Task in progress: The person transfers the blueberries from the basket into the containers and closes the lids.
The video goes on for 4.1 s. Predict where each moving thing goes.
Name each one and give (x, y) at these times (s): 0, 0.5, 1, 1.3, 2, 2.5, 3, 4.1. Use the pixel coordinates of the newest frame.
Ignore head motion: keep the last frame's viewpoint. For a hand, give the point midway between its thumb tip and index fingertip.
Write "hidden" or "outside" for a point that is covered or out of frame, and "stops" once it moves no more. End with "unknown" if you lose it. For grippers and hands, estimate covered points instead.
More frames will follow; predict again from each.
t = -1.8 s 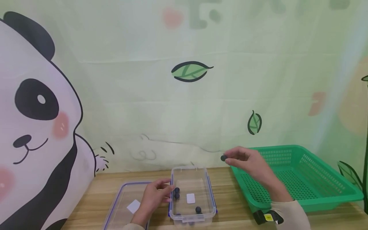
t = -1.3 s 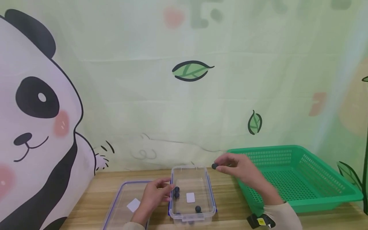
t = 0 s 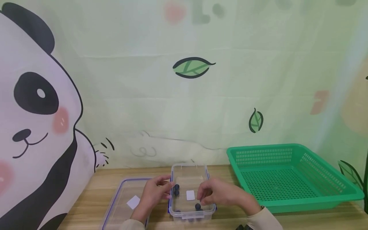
right hand: (197, 196) (197, 195) (205, 178) (219, 160) (234, 143) (235, 151) (237, 162) (238, 171)

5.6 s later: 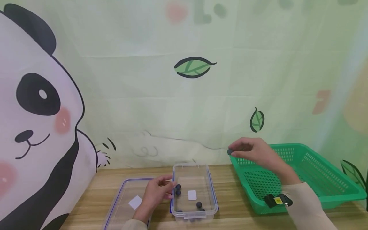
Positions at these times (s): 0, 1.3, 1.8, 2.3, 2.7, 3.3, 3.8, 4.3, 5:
dark blueberry: (230, 151) (196, 197) (193, 207) hidden hidden hidden hidden hidden hidden
right hand: (225, 149) (193, 189) (190, 200) (191, 198) (204, 180) (230, 161) (241, 151) (242, 151) (240, 167)

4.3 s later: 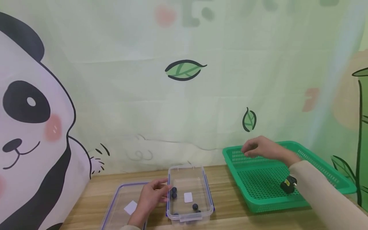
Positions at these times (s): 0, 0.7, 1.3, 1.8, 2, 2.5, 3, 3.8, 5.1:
dark blueberry: hidden hidden hidden hidden hidden (242, 165) (237, 149) (206, 172) (198, 209)
right hand: (236, 151) (234, 167) (234, 169) (232, 171) (234, 171) (236, 162) (229, 147) (203, 169) (195, 201)

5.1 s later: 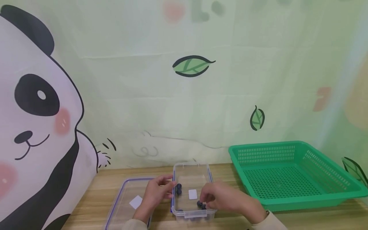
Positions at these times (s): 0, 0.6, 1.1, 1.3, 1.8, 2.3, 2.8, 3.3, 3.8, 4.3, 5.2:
clear lid with blue trim: (132, 203) (132, 203) (132, 203) (132, 203) (132, 203) (134, 204) (131, 205) (133, 191) (157, 182) (179, 177) (191, 159)
left hand: (173, 175) (169, 172) (153, 165) (145, 165) (127, 175) (118, 187) (116, 190) (117, 175) (139, 170) (158, 164) (167, 158)
right hand: (201, 198) (190, 190) (164, 183) (156, 186) (145, 191) (147, 197) (147, 194) (153, 180) (175, 169) (194, 165) (203, 158)

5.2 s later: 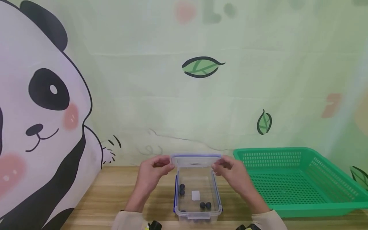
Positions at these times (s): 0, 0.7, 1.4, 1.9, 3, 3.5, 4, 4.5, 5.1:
clear lid with blue trim: (196, 160) (196, 160) (197, 173) (197, 182) (193, 186) stops
left hand: (172, 158) (174, 156) (177, 166) (178, 174) (175, 177) stops
right hand: (208, 160) (212, 153) (211, 163) (209, 171) (206, 176) stops

